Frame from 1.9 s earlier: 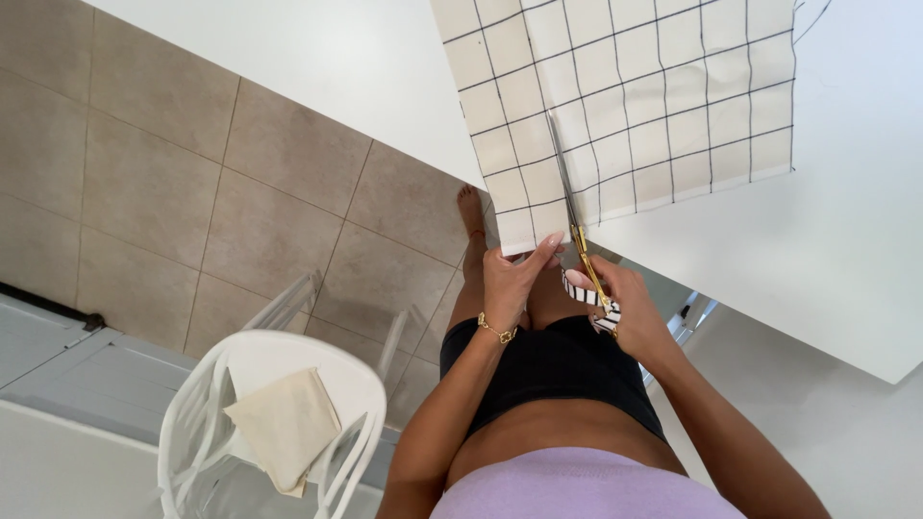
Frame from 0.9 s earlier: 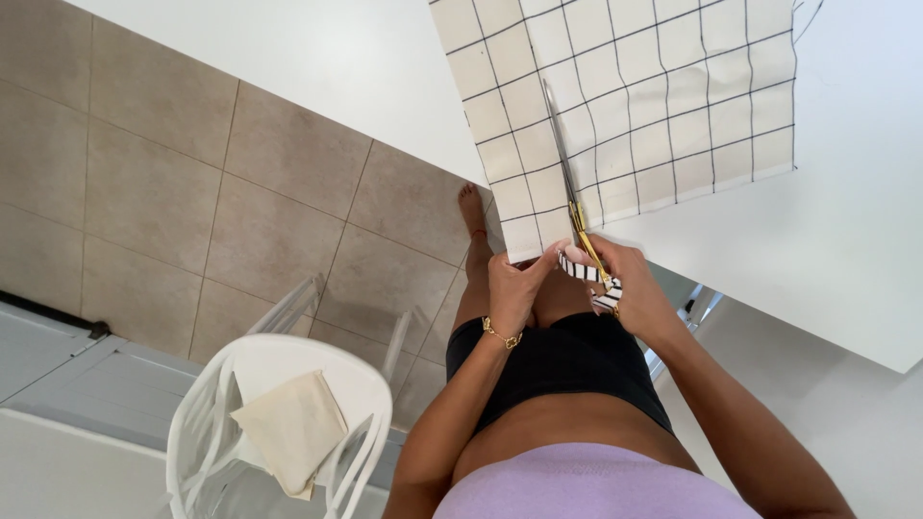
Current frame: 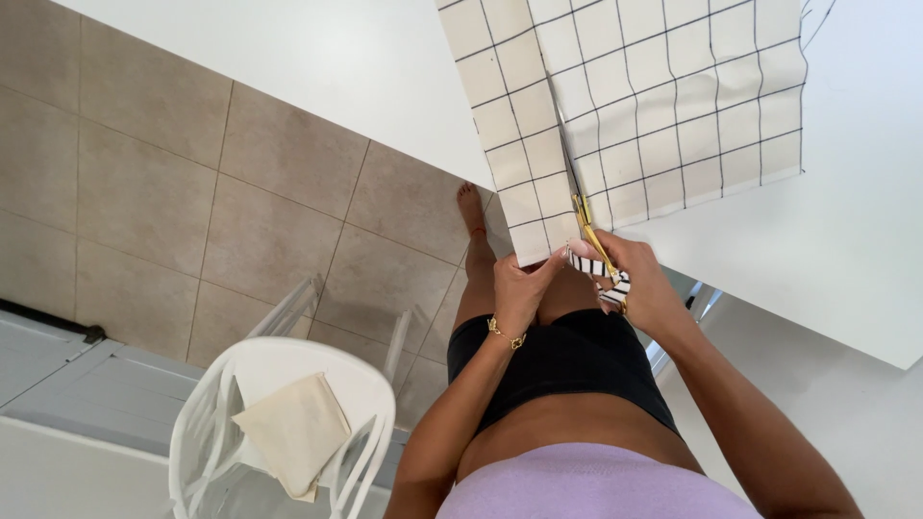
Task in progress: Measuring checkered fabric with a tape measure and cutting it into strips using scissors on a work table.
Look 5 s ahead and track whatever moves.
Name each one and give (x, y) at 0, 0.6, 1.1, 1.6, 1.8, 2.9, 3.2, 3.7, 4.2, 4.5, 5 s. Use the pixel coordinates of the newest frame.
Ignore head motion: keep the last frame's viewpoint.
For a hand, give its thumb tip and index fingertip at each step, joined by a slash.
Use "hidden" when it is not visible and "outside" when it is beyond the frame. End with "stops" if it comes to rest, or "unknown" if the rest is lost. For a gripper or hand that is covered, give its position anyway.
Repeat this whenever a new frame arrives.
gold-handled scissors: (578, 202) (573, 185) (572, 183) (570, 156) (570, 155) (572, 157) (564, 137) (568, 128) (568, 125) (563, 111) (562, 89)
cream checkered fabric: (635, 104) (633, 104) (632, 102) (631, 97) (631, 95) (630, 2) outside stops
left hand: (576, 243)/(559, 269) (572, 245)/(560, 268) (571, 246)/(559, 268) (579, 238)/(556, 271) (579, 240)/(555, 271) (525, 149)/(507, 79) (525, 154)/(499, 80) (522, 148)/(495, 77) stops
right hand: (573, 251)/(589, 273) (565, 233)/(580, 254) (566, 221)/(580, 237) (565, 220)/(579, 220) (563, 212)/(577, 223) (573, 210)/(574, 217) (566, 204)/(570, 206) (561, 173)/(566, 195) (561, 170)/(572, 192) (556, 160)/(567, 181) (550, 134)/(562, 158)

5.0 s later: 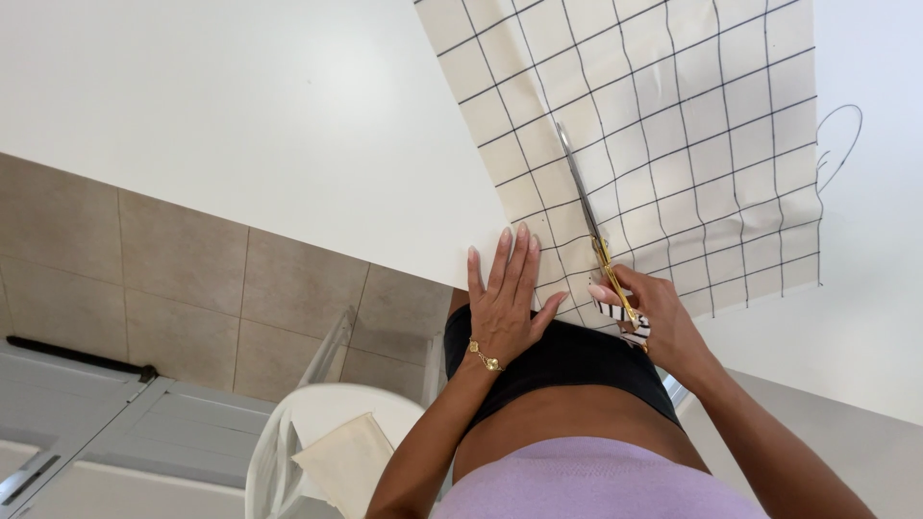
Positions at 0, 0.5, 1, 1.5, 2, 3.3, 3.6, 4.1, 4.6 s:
gold-handled scissors: (598, 245) (597, 237) (592, 222) (593, 219) (582, 194) (573, 163) (577, 163) (564, 127) (562, 133)
cream checkered fabric: (645, 159) (644, 157) (643, 156) (640, 144) (637, 134) (629, 113) (630, 107) (628, 99) (624, 98)
left hand: (568, 291)/(539, 242) (567, 291)/(538, 244) (567, 292)/(539, 244) (565, 237)/(538, 180) (557, 233)/(525, 168) (555, 231)/(521, 168) stops
right hand: (591, 288)/(601, 303) (593, 280)/(604, 298) (593, 266)/(602, 282) (588, 269)/(599, 285) (576, 237)/(585, 256) (573, 208)/(579, 226) (577, 209)/(584, 226) (555, 175)/(567, 197) (559, 179)/(569, 198)

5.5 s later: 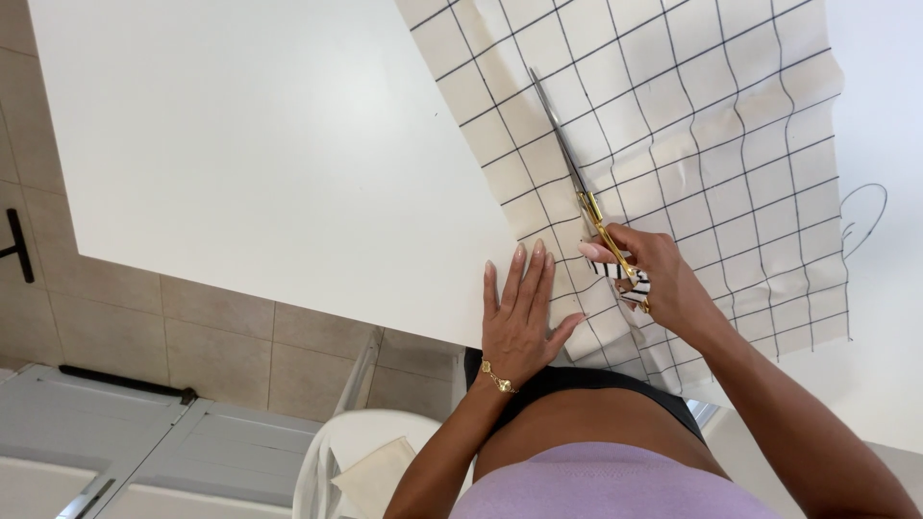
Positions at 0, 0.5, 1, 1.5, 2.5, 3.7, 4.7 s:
gold-handled scissors: (587, 200) (581, 181) (577, 174) (571, 159) (566, 140) (547, 89) (531, 53)
cream checkered fabric: (650, 193) (649, 190) (648, 187) (645, 182) (643, 150) (623, 89) (623, 84)
left hand: (588, 311)/(553, 258) (588, 311)/(554, 259) (586, 310)/(553, 258) (587, 312)/(555, 260) (564, 236)/(540, 180) (564, 221)/(549, 162) (563, 222)/(549, 164)
right hand: (581, 250)/(590, 261) (578, 229)/(590, 248) (575, 224)/(586, 244) (563, 209)/(575, 233) (566, 190)/(576, 215) (547, 144)/(554, 166) (537, 126)/(539, 139)

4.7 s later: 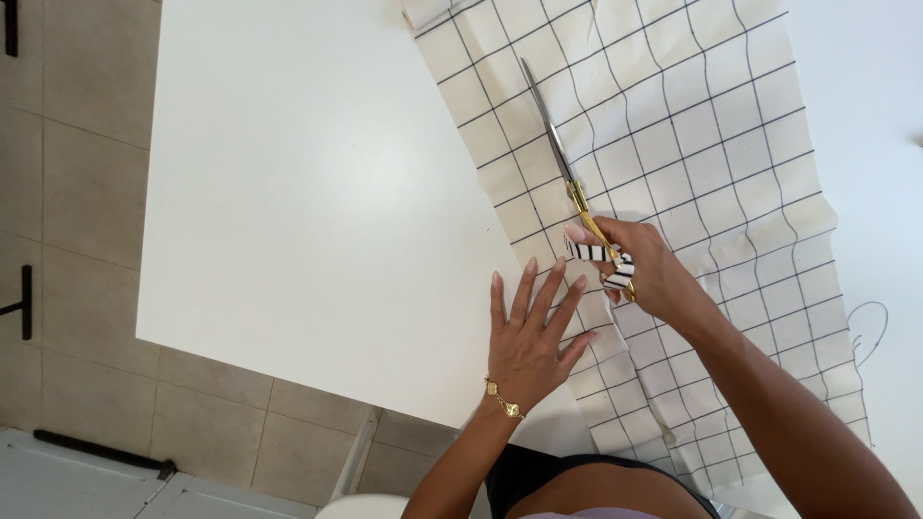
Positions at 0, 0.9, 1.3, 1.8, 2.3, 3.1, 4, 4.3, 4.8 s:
gold-handled scissors: (574, 190) (569, 175) (559, 150) (561, 149) (594, 200) (865, 424) (744, 368) (702, 414) (656, 350)
cream checkered fabric: (652, 216) (651, 216) (651, 213) (653, 213) (665, 220) (725, 319) (717, 269) (684, 225) (675, 218)
left hand: (598, 329)/(587, 279) (596, 332)/(586, 282) (597, 334)/(586, 284) (599, 335)/(587, 285) (603, 335)/(585, 284) (686, 483)/(684, 439) (528, 312)/(509, 288) (609, 316)/(598, 296) (594, 306)/(599, 308)
right hand: (579, 249)/(580, 258) (572, 233)/(575, 240) (564, 214)/(564, 223) (567, 218)/(563, 222) (619, 253)/(599, 256) (824, 438)/(886, 424) (734, 416)/(730, 382) (734, 456)/(700, 459) (678, 398)/(654, 394)

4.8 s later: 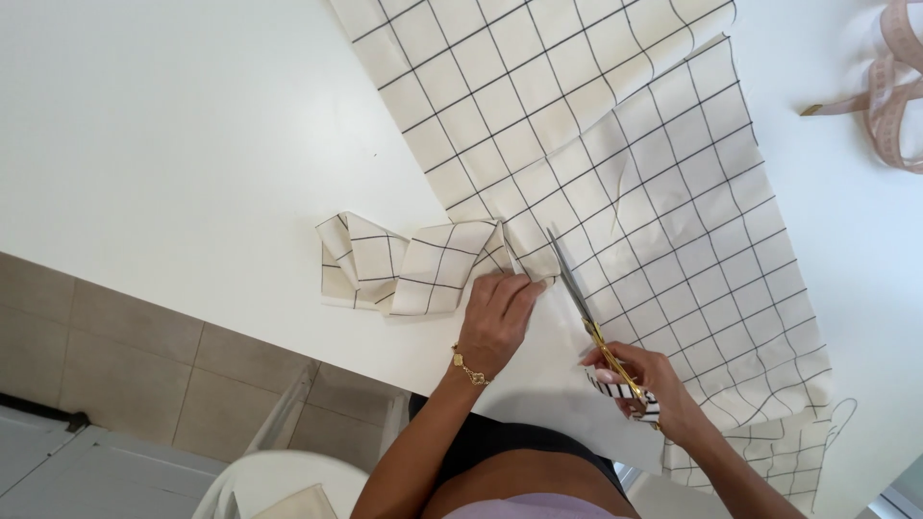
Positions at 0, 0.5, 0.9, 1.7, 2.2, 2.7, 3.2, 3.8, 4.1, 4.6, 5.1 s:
gold-handled scissors: (593, 330) (583, 294) (583, 296) (576, 286) (571, 272) (571, 271) (561, 248) (554, 246) (552, 244) (543, 225) (542, 224)
cream checkered fabric: (620, 202) (611, 193) (611, 195) (606, 196) (606, 195) (607, 196) (604, 191) stops
left hand: (537, 282)/(541, 284) (536, 286)/(540, 285) (533, 285)/(540, 287) (534, 287)/(540, 288) (535, 290)/(540, 290) (536, 291)/(539, 292) (532, 291)/(535, 294) (529, 292)/(534, 294) (528, 291)/(531, 296) stops
right hand: (607, 376)/(586, 372) (577, 349)/(580, 336) (579, 345)/(581, 332) (573, 335)/(575, 330) (567, 320)/(571, 319) (567, 321)/(573, 318) (559, 295)/(563, 294) (548, 297)/(557, 299) (544, 295)/(553, 296) (535, 273)/(543, 276) (531, 271)/(541, 272)

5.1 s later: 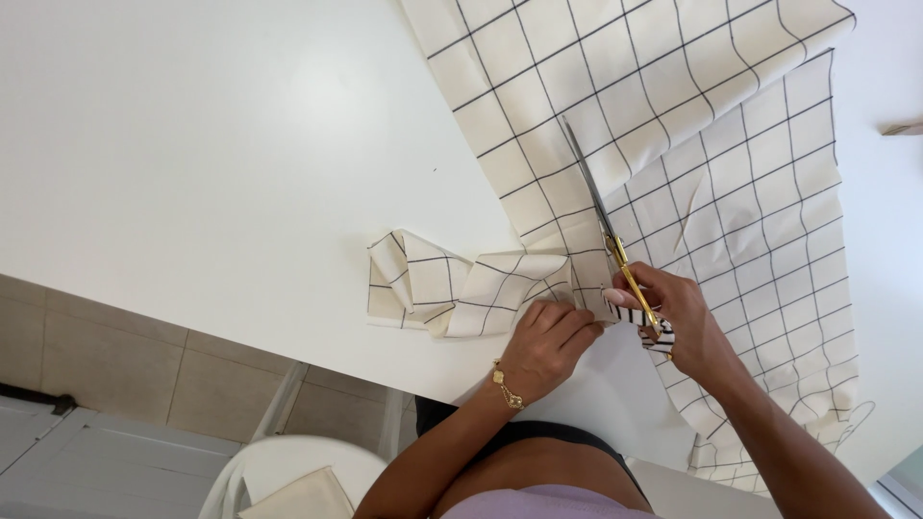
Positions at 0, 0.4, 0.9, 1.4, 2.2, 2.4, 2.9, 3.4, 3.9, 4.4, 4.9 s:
gold-handled scissors: (614, 245) (614, 243) (606, 216) (606, 215) (596, 182) (598, 180) (598, 184) (586, 152) (588, 153) (583, 132) (576, 126)
cream checkered fabric: (688, 216) (688, 210) (688, 208) (688, 206) (684, 201) (686, 201) (686, 201) (684, 195) stops
right hand: (605, 297)/(609, 294) (603, 294)/(609, 293) (599, 268)/(601, 268) (598, 269)/(602, 266) (596, 242)/(598, 242) (595, 241)/(597, 240) (592, 240)/(598, 238) (591, 220)/(590, 218) (583, 213)/(587, 214) (598, 200)/(585, 200) (588, 190)/(582, 198)

